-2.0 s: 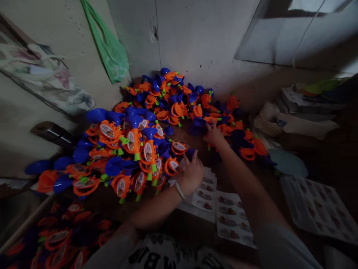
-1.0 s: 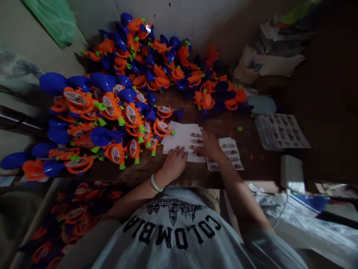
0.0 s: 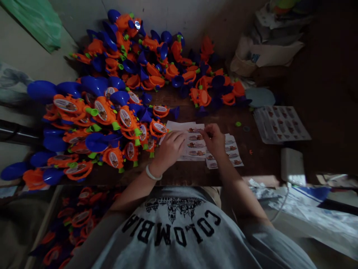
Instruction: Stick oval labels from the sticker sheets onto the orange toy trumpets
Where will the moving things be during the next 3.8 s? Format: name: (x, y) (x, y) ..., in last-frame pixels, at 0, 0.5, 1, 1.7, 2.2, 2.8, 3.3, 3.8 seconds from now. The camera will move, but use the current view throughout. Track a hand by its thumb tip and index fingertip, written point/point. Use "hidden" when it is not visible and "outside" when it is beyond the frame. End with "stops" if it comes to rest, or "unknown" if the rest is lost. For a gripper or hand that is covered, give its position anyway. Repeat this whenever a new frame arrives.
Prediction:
white sheet of oval stickers: (189, 143) (193, 141) (194, 136) (191, 137) (191, 140) (192, 141) stops
oval picture label: (195, 131) hidden hidden (199, 142) (197, 146) (205, 135) (213, 125) hidden
oval picture label: (195, 137) hidden hidden hidden hidden hidden hidden (197, 147)
left hand: (183, 139)/(187, 135) (197, 131)/(202, 122) (196, 135)/(201, 127) (195, 136)/(201, 132) (192, 135)/(198, 129) (189, 133)/(195, 125) stops
right hand: (201, 130)/(204, 129) (203, 137)/(203, 129) (204, 142)/(198, 141) (200, 142)/(195, 140) (200, 145)/(195, 147) (199, 147)/(195, 149) (199, 146)/(216, 129) (201, 146)/(206, 134)

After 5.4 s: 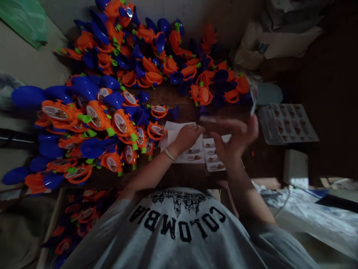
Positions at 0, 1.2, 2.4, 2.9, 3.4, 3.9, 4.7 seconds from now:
orange toy trumpet with blue bell: (205, 97) (169, 133) (187, 146) (184, 147) (188, 146) (186, 144) (190, 148)
oval picture label: (253, 97) (249, 128) (249, 116) (250, 106) (244, 104) (220, 126) (190, 152)
oval picture label: (210, 120) (186, 147) (191, 150) (188, 150) (191, 147) hidden hidden
left hand: (198, 132)/(202, 131) (177, 138)/(175, 128) (189, 157)/(182, 131) (186, 156)/(177, 133) (185, 149)/(185, 131) (194, 157)/(187, 132) (189, 164)/(185, 135)
right hand: (214, 137)/(240, 123) (196, 159)/(242, 142) (201, 146)/(235, 121) (198, 145)/(238, 127) (207, 142)/(246, 117) unknown

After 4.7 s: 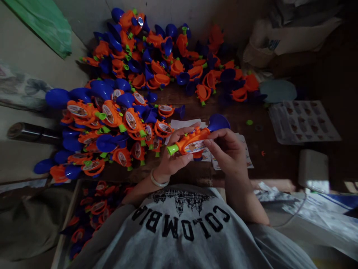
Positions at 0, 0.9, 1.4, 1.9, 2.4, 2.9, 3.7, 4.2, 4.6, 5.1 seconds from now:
white sheet of oval stickers: (188, 140) (188, 140) (188, 140) (188, 140) (188, 140) (188, 140) (190, 146) (192, 144) (173, 163) (179, 151)
orange toy trumpet with blue bell: (194, 141) (193, 140) (169, 123) (161, 131) (180, 137) (187, 135) (84, 109) (93, 116) stops
oval picture label: (195, 146) (194, 144) (188, 141) (185, 138) (182, 136) (153, 126) (86, 101) (96, 116) stops
oval picture label: hidden hidden (200, 150) (200, 150) (200, 150) (201, 150) (204, 149) (208, 145) (193, 158) (196, 154)
oval picture label: hidden hidden (200, 158) (200, 158) (200, 158) (200, 158) (204, 157) (211, 153) (197, 166) (196, 164)
left hand: (194, 157)/(190, 129) (193, 151)/(192, 133) (175, 134)/(182, 121) (167, 138)/(173, 124) (174, 141)/(179, 131) (184, 142)/(192, 140) (97, 117)/(100, 108) (98, 122)/(103, 112) (184, 139)/(186, 128) (179, 134)/(183, 123)
right hand: (204, 141)/(208, 140) (202, 140)/(204, 139) (203, 133)/(218, 113) (206, 126)/(208, 117) (200, 144)/(199, 131) (205, 139)/(199, 134) (204, 134)/(208, 122) (206, 129)/(220, 111) (192, 146)/(199, 121) (198, 151)/(191, 146)

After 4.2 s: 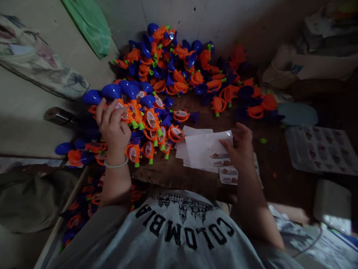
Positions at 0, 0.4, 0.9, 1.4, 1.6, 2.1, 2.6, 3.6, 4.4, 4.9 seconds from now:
white sheet of oval stickers: (209, 150) (196, 162) (200, 153) (202, 154) (196, 155) (202, 155) (202, 156) (204, 150) stops
orange toy trumpet with blue bell: (256, 112) (256, 112) (256, 112) (256, 112) (256, 112) (256, 112) (256, 112) (256, 112) (220, 144) (218, 136)
orange toy trumpet with blue bell: hidden hidden hidden hidden hidden hidden hidden hidden (217, 124) (231, 124)
oval picture label: (219, 155) (205, 165) (208, 161) (216, 165) (228, 165) (237, 143) (238, 158) (294, 106) (259, 142) (310, 133)
oval picture label: (222, 164) (209, 173) (209, 171) (208, 168) (208, 167) (212, 167) (213, 168) (260, 113) (236, 132) (282, 122)
left hand: (123, 117)/(129, 109) (197, 145)/(200, 136) (193, 140)/(199, 130) (192, 135)/(196, 127) (189, 129)/(190, 123) (193, 131)/(193, 124) (195, 134)/(198, 128) (209, 140)/(212, 141) (219, 149)/(217, 128) unknown
right hand: (219, 140)/(235, 125) (204, 153)/(214, 131) (209, 159)/(204, 153) (217, 166)/(206, 169) (225, 169)/(228, 170) (218, 166)/(239, 150) (223, 170)/(238, 166) (244, 134)/(276, 117) (217, 149)/(249, 151) (234, 144)/(296, 145)

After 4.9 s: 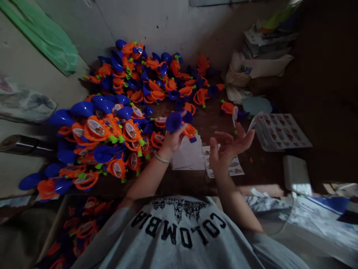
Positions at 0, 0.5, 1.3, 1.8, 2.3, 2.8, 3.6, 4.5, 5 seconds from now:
orange toy trumpet with blue bell: (196, 135) (193, 129) (191, 146) (191, 146) (191, 146) (190, 146) (190, 145) (190, 149) (189, 149)
orange toy trumpet with blue bell: (204, 123) (216, 122) stops
oval picture label: (255, 122) (276, 130) (230, 123) (229, 124) (230, 122) (234, 120) (216, 135) (191, 155) (191, 155)
oval picture label: (235, 116) (245, 120) (194, 150) (195, 150) (193, 151) (192, 152) hidden hidden hidden
right hand: (209, 140)/(251, 132) (221, 144)/(273, 138) (203, 148)/(236, 128) (203, 148)/(235, 129) (200, 148)/(233, 129) (202, 145)/(242, 128) (191, 169)/(214, 143) (196, 150)/(200, 149) (196, 149)/(199, 149)

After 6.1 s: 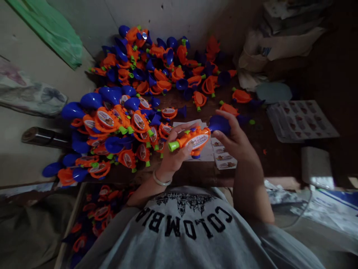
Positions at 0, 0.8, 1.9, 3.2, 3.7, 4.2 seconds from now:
orange toy trumpet with blue bell: (195, 140) (166, 108) stops
white sheet of oval stickers: (228, 152) (228, 152) (231, 150) (209, 145) (200, 146) (192, 140)
oval picture label: (198, 140) (167, 107) stops
oval picture label: hidden hidden hidden hidden (200, 146) (209, 116)
left hand: (193, 145)/(189, 125) (198, 154)/(203, 147) (182, 153)/(185, 155) (196, 149)/(191, 149) (194, 144)/(194, 151) (188, 142)/(191, 145)

